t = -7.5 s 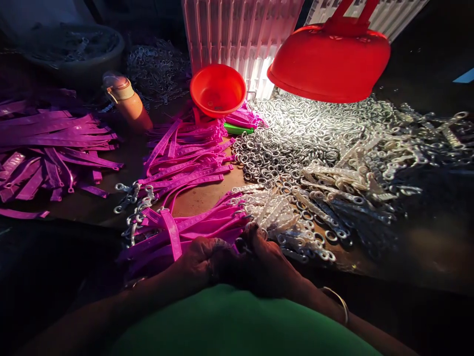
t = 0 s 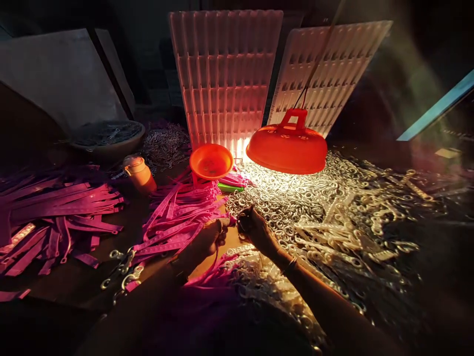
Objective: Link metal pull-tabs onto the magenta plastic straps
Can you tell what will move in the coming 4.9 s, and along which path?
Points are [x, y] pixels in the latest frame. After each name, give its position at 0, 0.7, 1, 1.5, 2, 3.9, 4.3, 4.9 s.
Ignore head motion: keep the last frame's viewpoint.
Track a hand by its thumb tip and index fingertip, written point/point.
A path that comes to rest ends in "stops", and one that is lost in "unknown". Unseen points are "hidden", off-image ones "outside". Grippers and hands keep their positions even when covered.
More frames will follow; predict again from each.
magenta plastic strap: [215, 259] [212, 265] [208, 261] [167, 330] [180, 283] hidden hidden hidden
small metal ring: [238, 219] [233, 226] [231, 219] [252, 296] hidden hidden hidden hidden
magenta plastic strap: hidden hidden hidden hidden hidden [203, 225] [213, 220] [200, 257]
metal pull-tab: hidden hidden hidden hidden hidden [317, 225] [245, 231] [259, 232]
left hand: [234, 220]/[229, 226] [236, 229]/[235, 239] [234, 223]/[231, 232] [246, 292]/[244, 308] [245, 293]/[245, 313] [201, 233]/[203, 224] [217, 233]/[212, 220] [222, 234]/[217, 239]
right hand: [240, 213]/[241, 220] [232, 221]/[237, 226] [231, 225]/[231, 226] [257, 310]/[250, 295] unknown

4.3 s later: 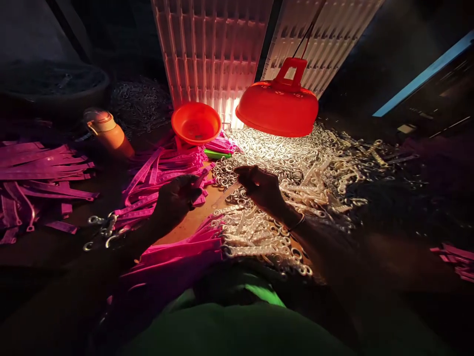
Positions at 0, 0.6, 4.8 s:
magenta plastic strap: [200, 180] [187, 216] hidden
metal pull-tab: [232, 189] [245, 190] hidden
left hand: [204, 191]/[198, 181] [209, 195]/[204, 200] unknown
right hand: [238, 176]/[236, 178] [229, 197]/[228, 192] [214, 177]/[215, 180]

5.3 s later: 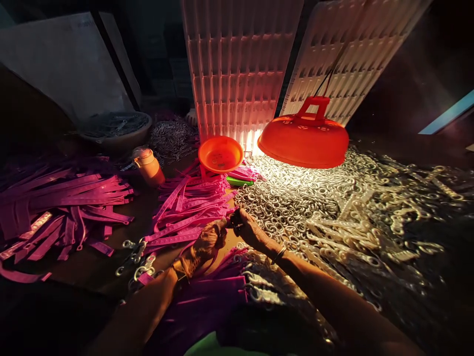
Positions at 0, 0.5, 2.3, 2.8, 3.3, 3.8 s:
magenta plastic strap: hidden hidden [225, 294] [224, 291] [214, 276] [173, 294]
small metal ring: [233, 220] [232, 219] [242, 254] [244, 262] hidden hidden
right hand: [234, 222]/[235, 223] [232, 216]/[234, 222] [243, 285]/[242, 260] [248, 280]/[243, 264] [243, 267]/[246, 259] [267, 310]/[266, 312]

